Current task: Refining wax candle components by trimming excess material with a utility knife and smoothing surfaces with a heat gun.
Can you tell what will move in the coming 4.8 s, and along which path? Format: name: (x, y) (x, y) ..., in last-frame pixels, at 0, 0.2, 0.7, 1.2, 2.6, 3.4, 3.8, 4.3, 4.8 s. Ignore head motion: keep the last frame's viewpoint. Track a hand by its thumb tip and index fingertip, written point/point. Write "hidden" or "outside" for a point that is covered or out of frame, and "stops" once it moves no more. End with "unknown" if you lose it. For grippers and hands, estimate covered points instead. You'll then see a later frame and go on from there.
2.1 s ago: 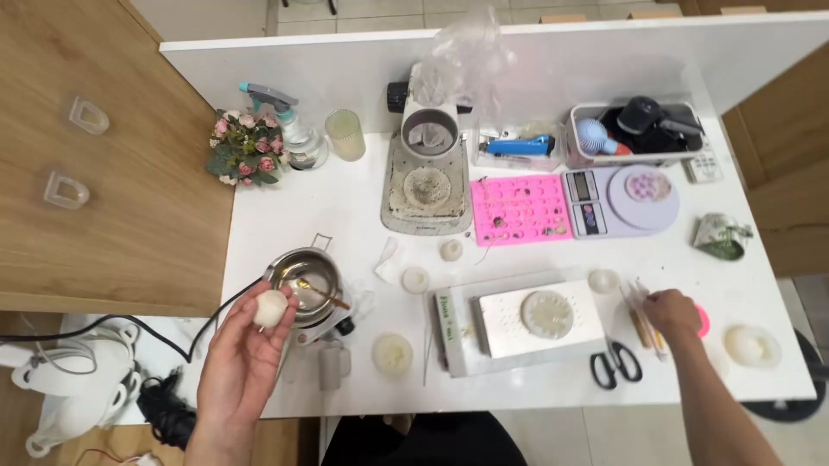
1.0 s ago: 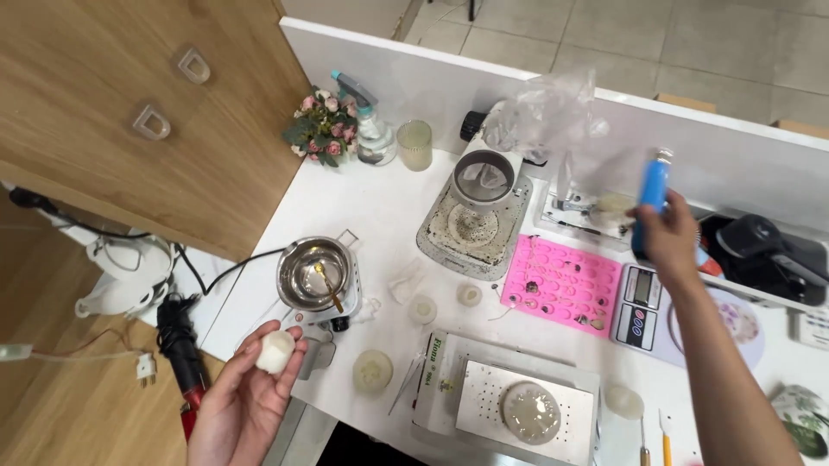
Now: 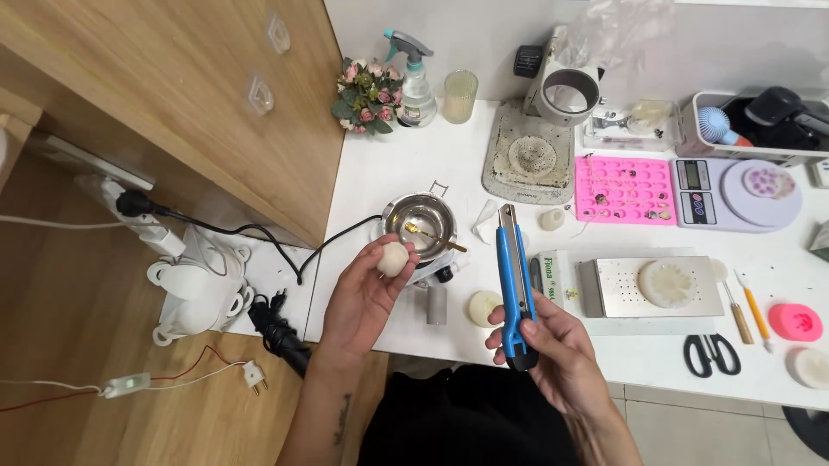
small white wax ball: (392, 259) (397, 257) (407, 251) (431, 250) (436, 252) (434, 251) stops
blue utility knife: (516, 287) (505, 291) (489, 286) (461, 282) (440, 264) (428, 264) stops
left hand: (375, 250)/(395, 240) (380, 249)/(398, 239) (391, 245)/(410, 226) (422, 248)/(437, 227) stops
right hand: (524, 320)/(504, 295) (531, 306)/(505, 295) (516, 319)/(506, 295) (496, 308)/(498, 263) (488, 294)/(485, 248) stops

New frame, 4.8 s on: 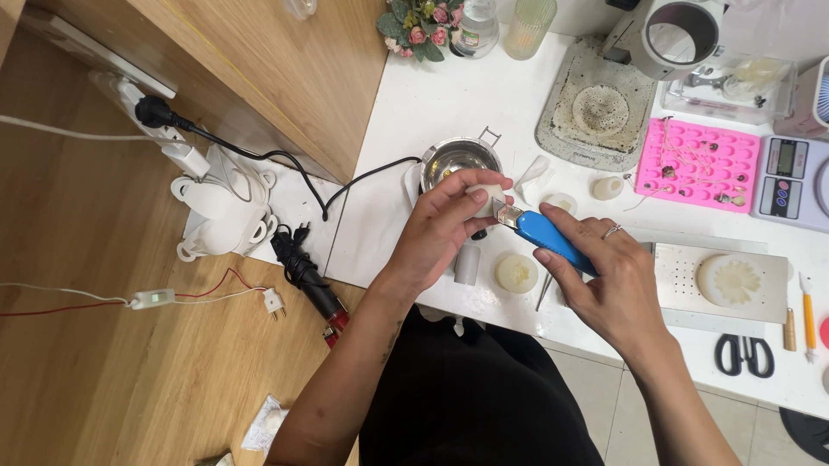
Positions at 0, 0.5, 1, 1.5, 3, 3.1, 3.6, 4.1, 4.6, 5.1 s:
small white wax ball: (486, 201) (484, 202) (483, 201) (482, 200) (477, 185) (477, 185) (476, 185) (475, 189) stops
blue utility knife: (551, 238) (550, 239) (547, 242) (548, 239) (530, 233) stops
left hand: (479, 193)/(499, 179) (481, 196)/(500, 179) (482, 204)/(497, 180) (482, 209)/(499, 176) (456, 185)/(471, 162) (455, 184)/(472, 160) (453, 181)/(476, 160) (451, 180)/(480, 163) (450, 180)/(473, 172) (451, 178)/(482, 175)
right hand: (536, 256)/(546, 207) (537, 257)/(546, 207) (533, 258)/(539, 210) (533, 256)/(541, 211) (514, 243)/(529, 200) (515, 244)/(530, 200) (516, 244)/(528, 200) stops

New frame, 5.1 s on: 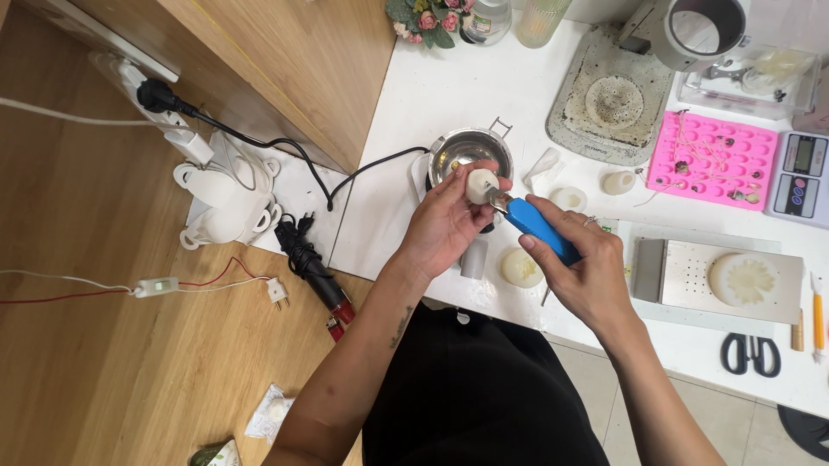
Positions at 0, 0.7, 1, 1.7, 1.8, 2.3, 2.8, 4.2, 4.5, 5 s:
small white wax ball: (482, 186) (483, 195) (482, 200) (481, 211) (480, 205) (468, 185) (462, 184) (465, 160) stops
blue utility knife: (539, 228) (542, 229) (545, 234) (551, 237) (550, 231) (537, 183) (536, 184) (565, 225) (562, 224) (559, 210)
left hand: (459, 167)/(491, 165) (470, 164)/(504, 180) (474, 172)/(502, 189) (492, 182)/(529, 195) (489, 178)/(526, 190) (467, 160)/(496, 166) (460, 161)/(485, 158) (448, 152)/(461, 146) stops
right hand: (521, 240)/(534, 195) (526, 244)/(536, 200) (527, 248)/(533, 202) (532, 252)/(536, 208) (532, 248)/(536, 203) (515, 194)/(521, 163) (518, 196)/(526, 166) (577, 210)/(550, 195) (570, 216)/(556, 182) (577, 196)/(551, 184)

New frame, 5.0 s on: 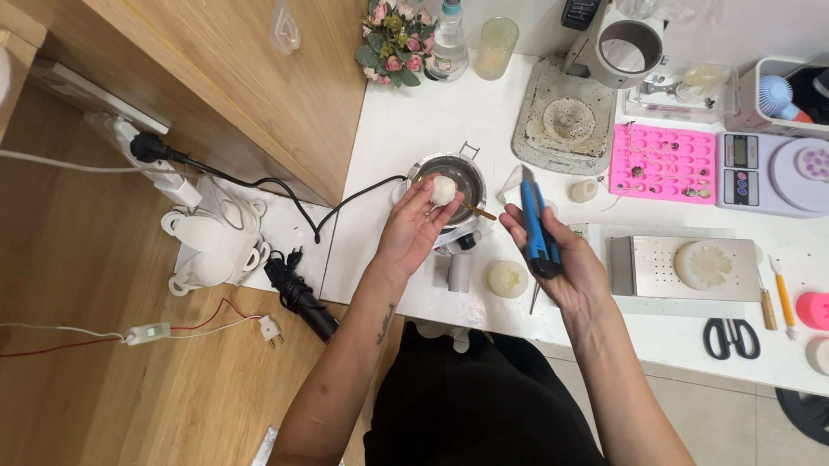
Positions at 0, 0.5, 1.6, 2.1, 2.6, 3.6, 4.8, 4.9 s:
small white wax ball: (442, 190) (441, 189) (462, 171) (488, 178) (506, 180) (546, 184) (447, 174) (447, 175)
blue utility knife: (538, 224) (544, 223) (660, 217) (755, 179) (818, 168) (653, 106) (682, 94) (682, 94)
left hand: (427, 185)/(438, 178) (423, 182)/(438, 178) (449, 167)/(458, 154) (478, 172)/(480, 161) (497, 173)/(498, 164) (536, 182)/(533, 163) (427, 170)/(439, 160) (427, 171)/(439, 160)
right hand: (551, 209)/(527, 201) (554, 220)/(537, 195) (673, 211)/(644, 230) (772, 141)/(730, 173) (813, 132)/(804, 172) (669, 123)/(666, 97) (445, 207)/(451, 197) (442, 204)/(446, 202)

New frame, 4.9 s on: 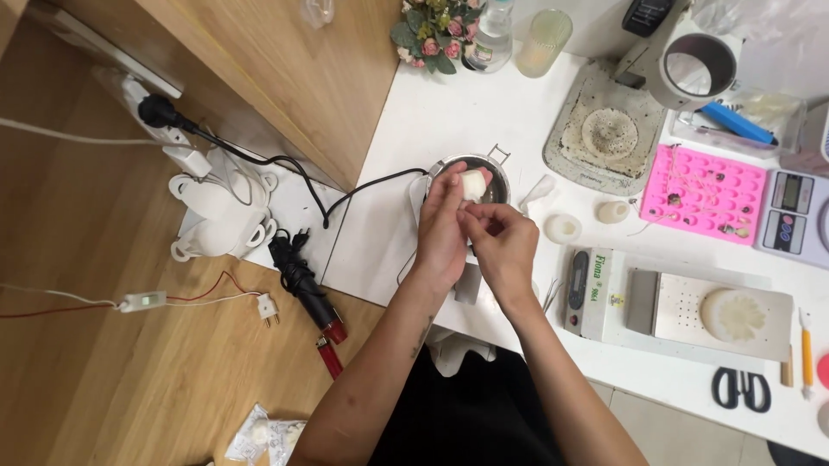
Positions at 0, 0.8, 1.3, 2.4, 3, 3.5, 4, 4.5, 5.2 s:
small white wax ball: (473, 185) (455, 181) (447, 183) (606, 250) (810, 358) outside outside outside outside
left hand: (452, 178)/(466, 166) (437, 176)/(446, 161) (424, 179)/(441, 164) (587, 240)/(599, 252) (817, 350)/(806, 368) outside outside outside/(821, 415) outside
right hand: (462, 215)/(468, 213) (452, 213)/(453, 219) (488, 195)/(486, 194) (589, 268)/(620, 230) (781, 361)/outside outside outside outside outside

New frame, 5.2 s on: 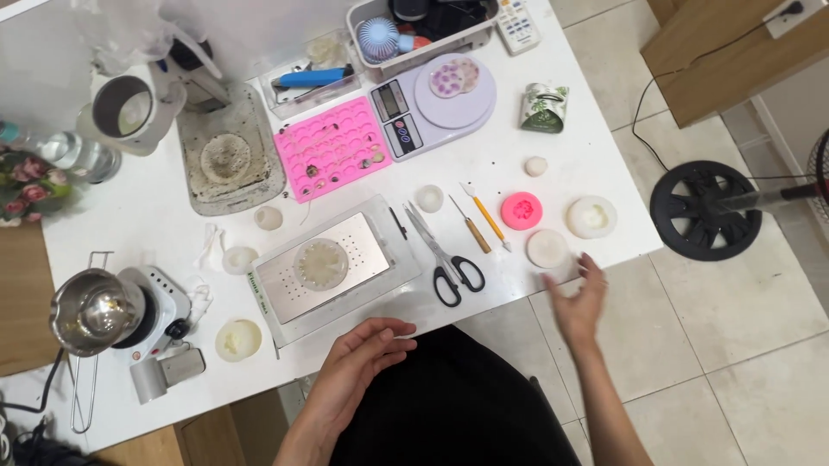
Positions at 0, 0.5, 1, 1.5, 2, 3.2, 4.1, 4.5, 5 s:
round white wax disc: (547, 249) (550, 251) (540, 251) (394, 274) (255, 346) outside (193, 366) (162, 355) (65, 390)
small grey heat gun: (161, 374) (161, 374) (161, 374) (161, 374) (161, 374) (168, 391) (202, 418) (160, 434) (81, 439)
left hand: (387, 330)/(405, 328) (406, 333)/(422, 330) (442, 282)/(451, 264) (390, 279)/(396, 254) (226, 350)/(244, 322) outside (121, 368)/(166, 336) (77, 364)/(126, 320) outside/(2, 366)
right hand: (544, 277)/(585, 254) (526, 266)/(585, 239) (513, 276)/(589, 229) (384, 315)/(401, 242) (322, 304)/(319, 255) (171, 419)/(166, 379) (211, 439)/(201, 404) (154, 449)/(138, 419) outside/(48, 439)

